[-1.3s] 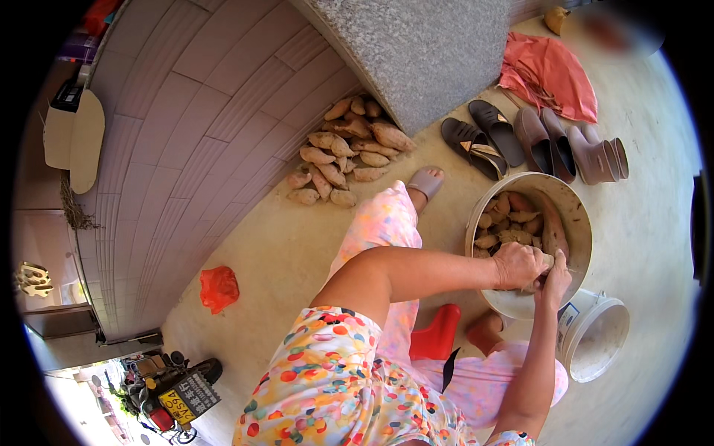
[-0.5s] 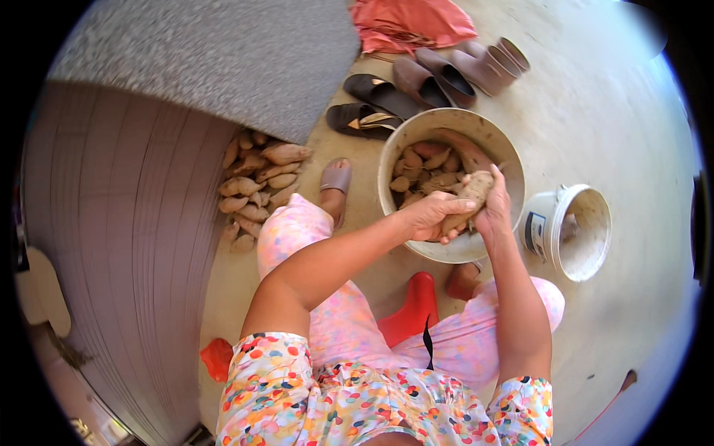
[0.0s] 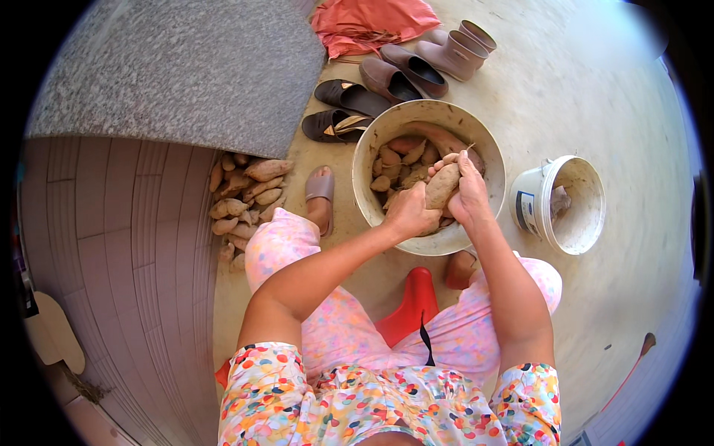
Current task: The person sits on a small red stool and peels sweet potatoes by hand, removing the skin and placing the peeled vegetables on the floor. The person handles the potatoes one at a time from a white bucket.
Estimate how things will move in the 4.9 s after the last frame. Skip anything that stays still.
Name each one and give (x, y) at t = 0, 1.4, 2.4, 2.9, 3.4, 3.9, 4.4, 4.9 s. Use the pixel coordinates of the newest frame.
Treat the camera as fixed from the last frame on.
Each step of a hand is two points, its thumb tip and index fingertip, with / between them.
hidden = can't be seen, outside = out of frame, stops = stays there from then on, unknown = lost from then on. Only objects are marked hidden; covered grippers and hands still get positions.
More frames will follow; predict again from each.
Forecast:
slender tan sweet potato: (442, 186) (436, 183) (353, 92) (264, 242) (213, 248) stops
curved tan sweet potato: hidden hidden hidden hidden hidden (415, 223) (426, 226) (431, 189)
left hand: (443, 207)/(427, 195) (442, 208)/(443, 197) (399, 111)/(386, 98) (273, 226)/(271, 231) (235, 238)/(235, 239) (368, 153)/(368, 152) (408, 233)/(404, 224) (409, 212)/(407, 215)
right hand: (464, 150)/(448, 159) (453, 156)/(450, 161) (454, 162)/(458, 159) (442, 160)/(448, 152) (435, 161)/(440, 153) (458, 153)/(461, 150) (462, 152)/(459, 151) (469, 141)/(451, 151)

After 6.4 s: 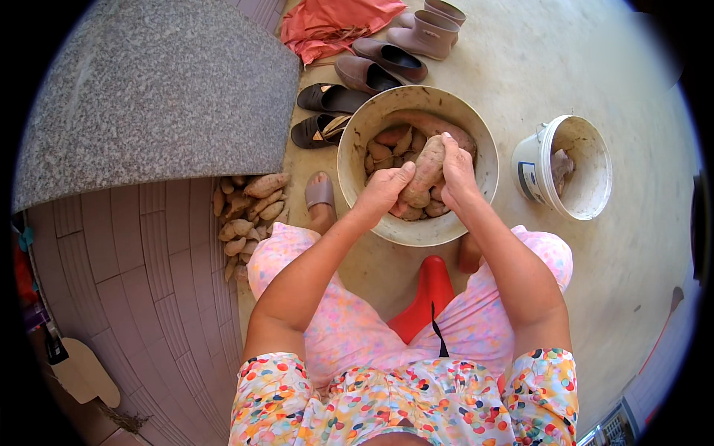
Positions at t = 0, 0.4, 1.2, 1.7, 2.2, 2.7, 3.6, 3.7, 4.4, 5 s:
curved tan sweet potato: (425, 169) (422, 163) (410, 160) (409, 165) (409, 169) (413, 165) (416, 165) (415, 163) (219, 225) (258, 274)
left hand: (411, 167)/(417, 181) (427, 185)/(422, 161) (391, 154)/(413, 178) (393, 163)/(397, 186) (398, 163)/(396, 177) (420, 181)/(416, 159) (427, 185)/(413, 167) (426, 183)/(412, 168) (231, 212)/(246, 203) (263, 260)/(266, 265)
right hand: (445, 134)/(432, 144) (447, 136)/(436, 151) (427, 132)/(431, 138) (442, 130)/(434, 141) (437, 135)/(433, 147) (442, 133)/(432, 141) (449, 136)/(438, 140) (451, 136)/(440, 138) (431, 128)/(433, 129) (427, 131)/(431, 131)

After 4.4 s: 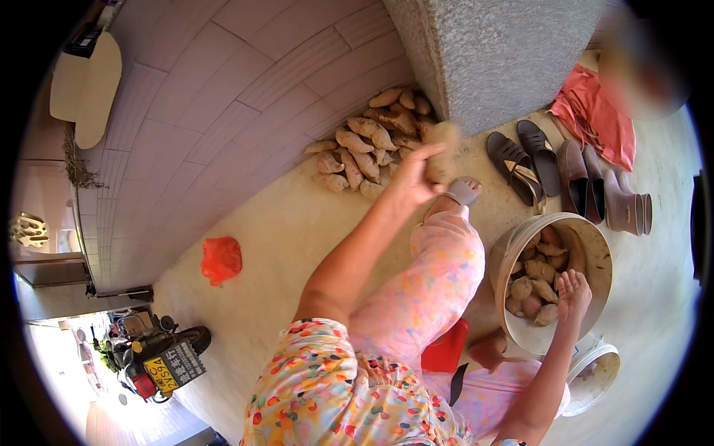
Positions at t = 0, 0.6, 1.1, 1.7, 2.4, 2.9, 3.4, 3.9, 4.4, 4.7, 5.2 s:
curved tan sweet potato: (442, 151) (341, 180) (338, 163) hidden hidden hidden hidden hidden hidden hidden hidden
stubby muddy sweet potato: hidden hidden hidden hidden (543, 278) (570, 310) (575, 298) (573, 298) (582, 298) (571, 297) (546, 301)
left hand: (439, 144)/(447, 150) (355, 174)/(351, 179) (394, 151)/(395, 152) (523, 264)/(523, 261) (537, 278)/(530, 270) (549, 312)/(545, 293) (547, 312)/(554, 286) (543, 316)/(559, 289) (549, 314)/(562, 285) (551, 317)/(556, 296) (541, 271)/(542, 257)
right hand: (579, 272)/(577, 271) (573, 267)/(571, 267) (574, 267)/(572, 264) (603, 304)/(602, 297) (603, 316)/(602, 308) (588, 293)/(572, 284) (560, 282)/(566, 276) (579, 292)/(562, 284) (580, 287)/(567, 277) (571, 281)/(556, 283) (531, 292)/(534, 299)

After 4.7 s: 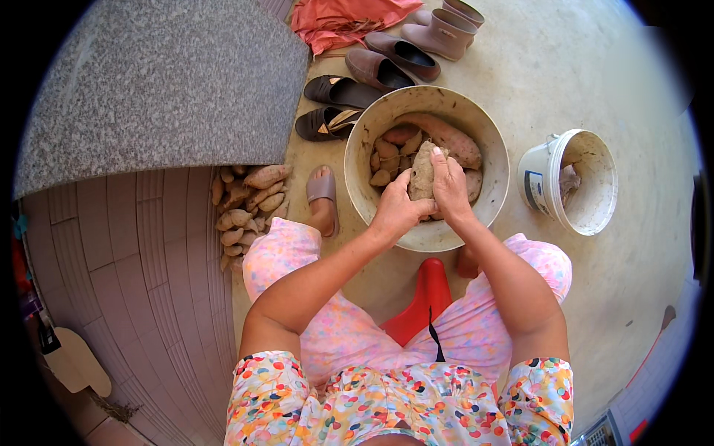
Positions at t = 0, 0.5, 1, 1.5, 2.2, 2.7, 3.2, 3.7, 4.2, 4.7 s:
stubby muddy sweet potato: (424, 173) (436, 190) (435, 188) (433, 216) stops
large long pinkish sweet potato: (454, 139) (454, 139) (453, 150) (417, 161) (435, 173) (432, 170) (433, 167) (429, 168) (430, 170) (425, 166)
left hand: (440, 203)/(431, 180) (414, 171)/(406, 159) (431, 140)/(443, 128) (416, 188)/(405, 182) (437, 209)/(429, 192) (431, 214)/(425, 202) (413, 203)/(402, 177) (406, 201)/(399, 173) stops
right hand: (434, 151)/(432, 165) (426, 195)/(442, 192) (419, 217)/(422, 208) (436, 196)/(439, 194) (454, 137)/(443, 136) (469, 130)/(438, 132) (457, 136)/(448, 134) (461, 139)/(447, 141) (467, 138)/(452, 148) (452, 141)/(442, 134)

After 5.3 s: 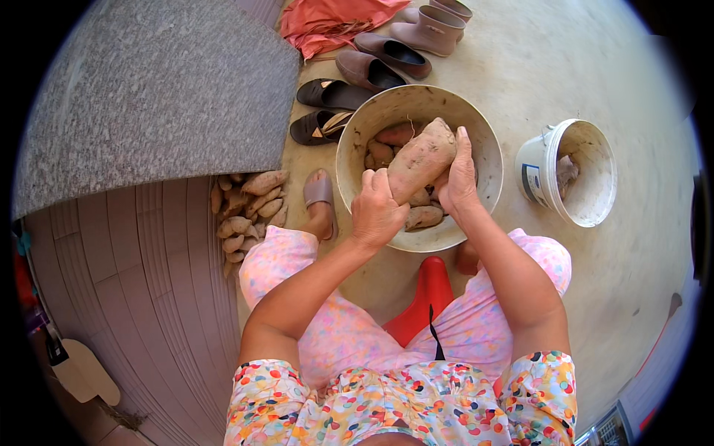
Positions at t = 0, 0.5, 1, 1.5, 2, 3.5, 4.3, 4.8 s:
large long pinkish sweet potato: (421, 162) (439, 164) (443, 155) (354, 153) (243, 259) (231, 267) stops
left hand: (400, 200)/(387, 173) (428, 205)/(403, 190) (418, 180)/(405, 166) (388, 177)/(379, 190) (244, 257)/(252, 260) (342, 154)/(351, 144) (406, 137)/(414, 124) (408, 139)/(412, 130)
right hand: (457, 132)/(440, 131) (475, 127)/(456, 130) (484, 121)/(463, 115) (481, 121)/(479, 120) (457, 118)/(456, 118) (464, 124)/(462, 124) (469, 144)/(468, 141) (461, 147)/(459, 144)

